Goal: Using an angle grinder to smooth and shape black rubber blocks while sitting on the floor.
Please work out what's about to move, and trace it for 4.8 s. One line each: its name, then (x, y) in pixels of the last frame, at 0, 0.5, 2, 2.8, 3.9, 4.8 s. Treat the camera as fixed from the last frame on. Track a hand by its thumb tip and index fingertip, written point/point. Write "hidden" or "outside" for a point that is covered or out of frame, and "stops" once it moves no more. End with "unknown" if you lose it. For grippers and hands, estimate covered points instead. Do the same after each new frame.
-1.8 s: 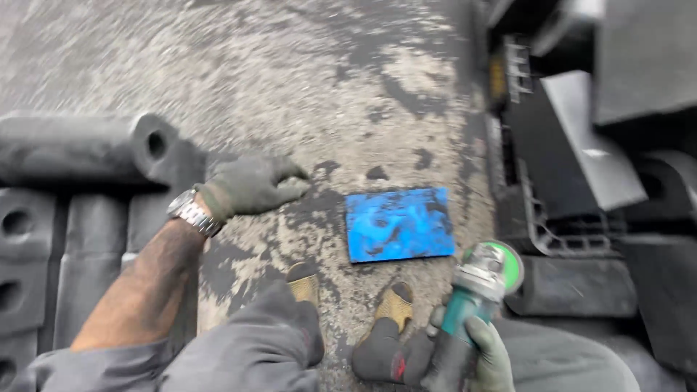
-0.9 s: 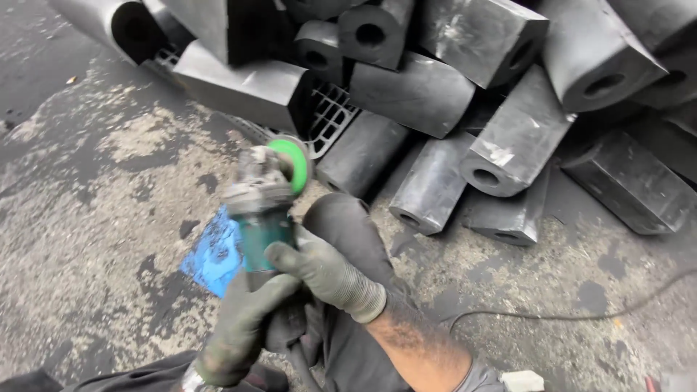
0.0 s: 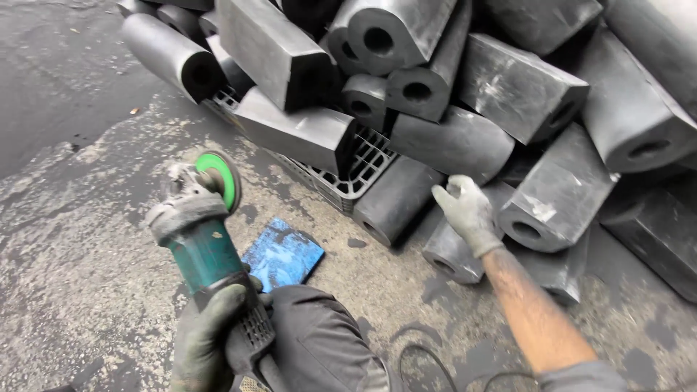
teal angle grinder with green disc: (207, 256) (211, 263) (176, 272) (177, 279) (160, 289) (100, 328)
black rubber block with hole: (397, 26) (406, 14) (381, 139) (367, 158) (375, 168) (276, 205)
left hand: (230, 292)/(239, 272) (239, 302)/(248, 291) (209, 306)/(223, 298) (208, 311)/(216, 299) (195, 322)/(205, 310) (138, 353)/(158, 339)
right hand: (434, 187)/(451, 177) (406, 36)/outside (398, 206)/(388, 170) (359, 131)/(377, 94) (377, 174)/(409, 147) (290, 200)/(308, 174)

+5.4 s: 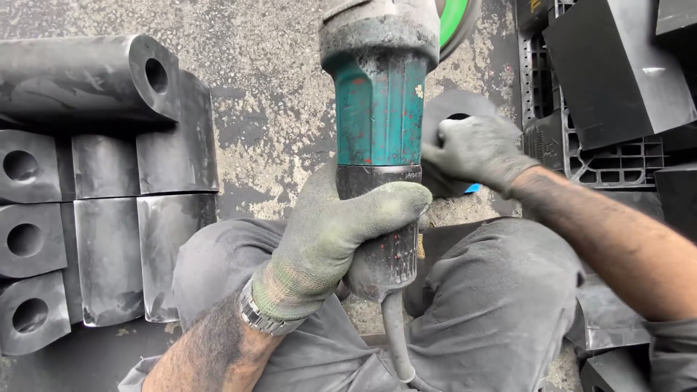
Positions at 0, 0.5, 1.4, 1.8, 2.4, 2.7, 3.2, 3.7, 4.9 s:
teal angle grinder with green disc: (379, 114) (393, 143) (498, 230) (562, 299) (562, 302) (512, 284) (486, 275) (481, 270) (512, 273)
black rubber block with hole: (455, 136) (450, 158) stops
left hand: (407, 200)/(408, 188) (423, 224)/(417, 201) (548, 340)/(496, 263) outside/(526, 309) (579, 384)/(527, 314) (535, 348)/(493, 297) (493, 307)/(471, 294) (487, 301)/(467, 297) (512, 300)/(489, 292)
right hand: (424, 145)/(448, 143) (463, 179)/(459, 164) (524, 281)/(483, 266) (596, 315)/(535, 272) (589, 305)/(531, 278) (525, 281)/(498, 263) (491, 270)/(471, 260) (491, 268)/(469, 260) (523, 269)/(496, 264)

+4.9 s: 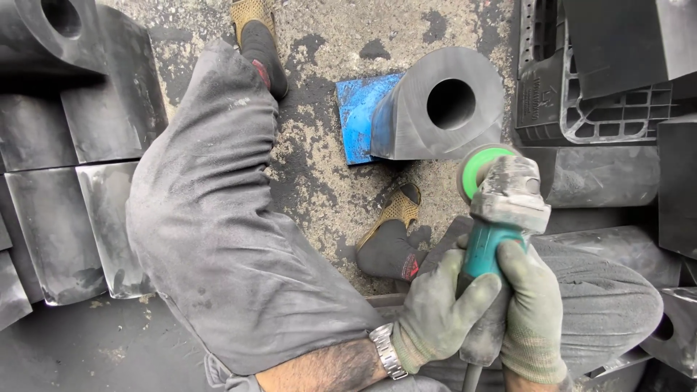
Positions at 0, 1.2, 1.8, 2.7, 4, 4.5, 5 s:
teal angle grinder with green disc: (495, 248) (530, 263) (558, 273) (519, 266) (461, 257) (452, 254) (450, 244)
left hand: (491, 281)/(468, 265) (529, 324)/(492, 268) (486, 273)/(458, 225) (416, 82)/(421, 44) (407, 74)/(411, 59) (406, 69)/(420, 56) (403, 72)/(424, 55)
right hand: (509, 245)/(480, 235) (560, 263)/(513, 243) (606, 270)/(549, 240) (526, 264)/(497, 249) (454, 251)/(445, 241) (444, 251)/(438, 236) (445, 243)/(441, 237)

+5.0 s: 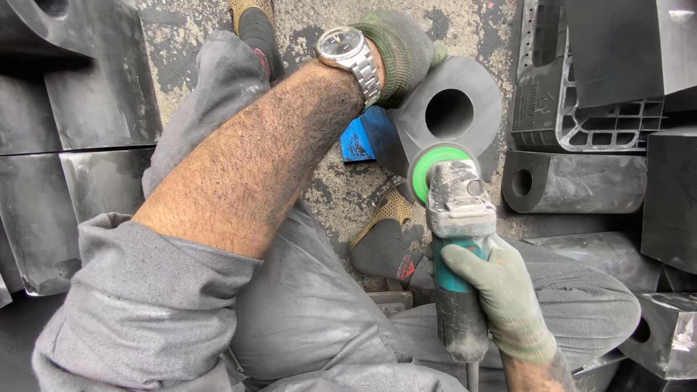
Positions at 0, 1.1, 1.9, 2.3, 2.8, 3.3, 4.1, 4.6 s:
teal angle grinder with green disc: (458, 254) (466, 260) (456, 238) (474, 254) (477, 257) (481, 254) (512, 250) (466, 260)
left hand: (410, 75)/(432, 57) (402, 79)/(426, 62) (397, 83)/(420, 69) (402, 84)/(427, 69) (402, 85)/(421, 73) (404, 73)/(417, 67) (399, 72)/(428, 59) (396, 73)/(428, 57)
right hand: (455, 253)/(449, 246) (460, 256)/(448, 247) (449, 229)/(440, 226) (465, 244)/(453, 236) (470, 244)/(456, 233) (478, 242)/(463, 231) (515, 237)/(495, 225) (465, 258)/(452, 248)

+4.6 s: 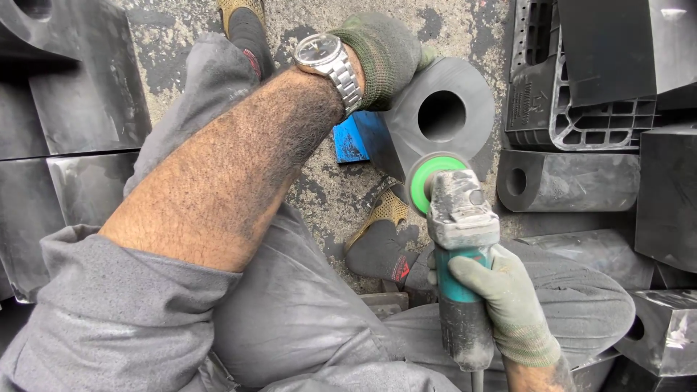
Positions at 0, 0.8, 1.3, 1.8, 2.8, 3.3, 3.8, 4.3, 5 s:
teal angle grinder with green disc: (462, 264) (469, 271) (452, 265) (450, 252) (451, 234) (447, 227) (447, 229) (488, 267) (456, 272)
left hand: (390, 77)/(421, 61) (404, 62)/(419, 54) (396, 68)/(420, 55) (387, 77)/(413, 64) (391, 80)/(409, 68) (393, 81)/(410, 68) (393, 79)/(405, 71) (387, 79)/(412, 70) (396, 66)/(408, 61)
right hand: (460, 262)/(448, 252) (461, 270)/(449, 258) (446, 263)/(437, 253) (444, 252)/(435, 244) (445, 235)/(435, 232) (441, 226)/(433, 220) (442, 230)/(433, 224) (490, 261)/(473, 246) (453, 270)/(440, 258)

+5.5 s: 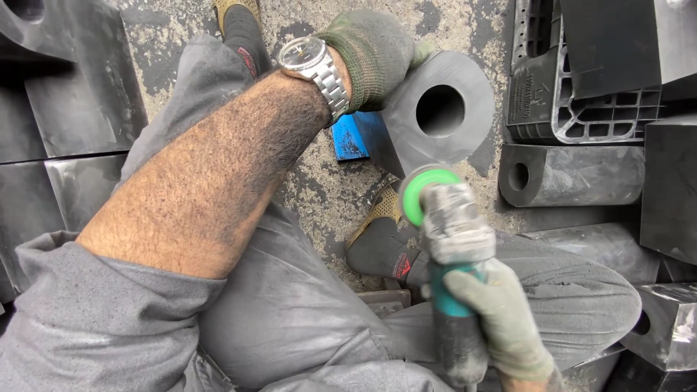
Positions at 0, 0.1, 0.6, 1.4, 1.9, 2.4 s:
teal angle grinder with green disc: (456, 278) (478, 267) (482, 264) (459, 267) (463, 263) (471, 255)
left hand: (404, 57)/(415, 53) (404, 58)/(414, 52) (387, 71)/(413, 55) (387, 71)/(407, 58) (386, 71)/(406, 62) (394, 69)/(415, 59)
right hand: (453, 274)/(439, 261) (475, 262)/(458, 250) (474, 259)/(461, 247) (453, 264)/(442, 254) (454, 256)/(442, 244) (466, 248)/(452, 238)

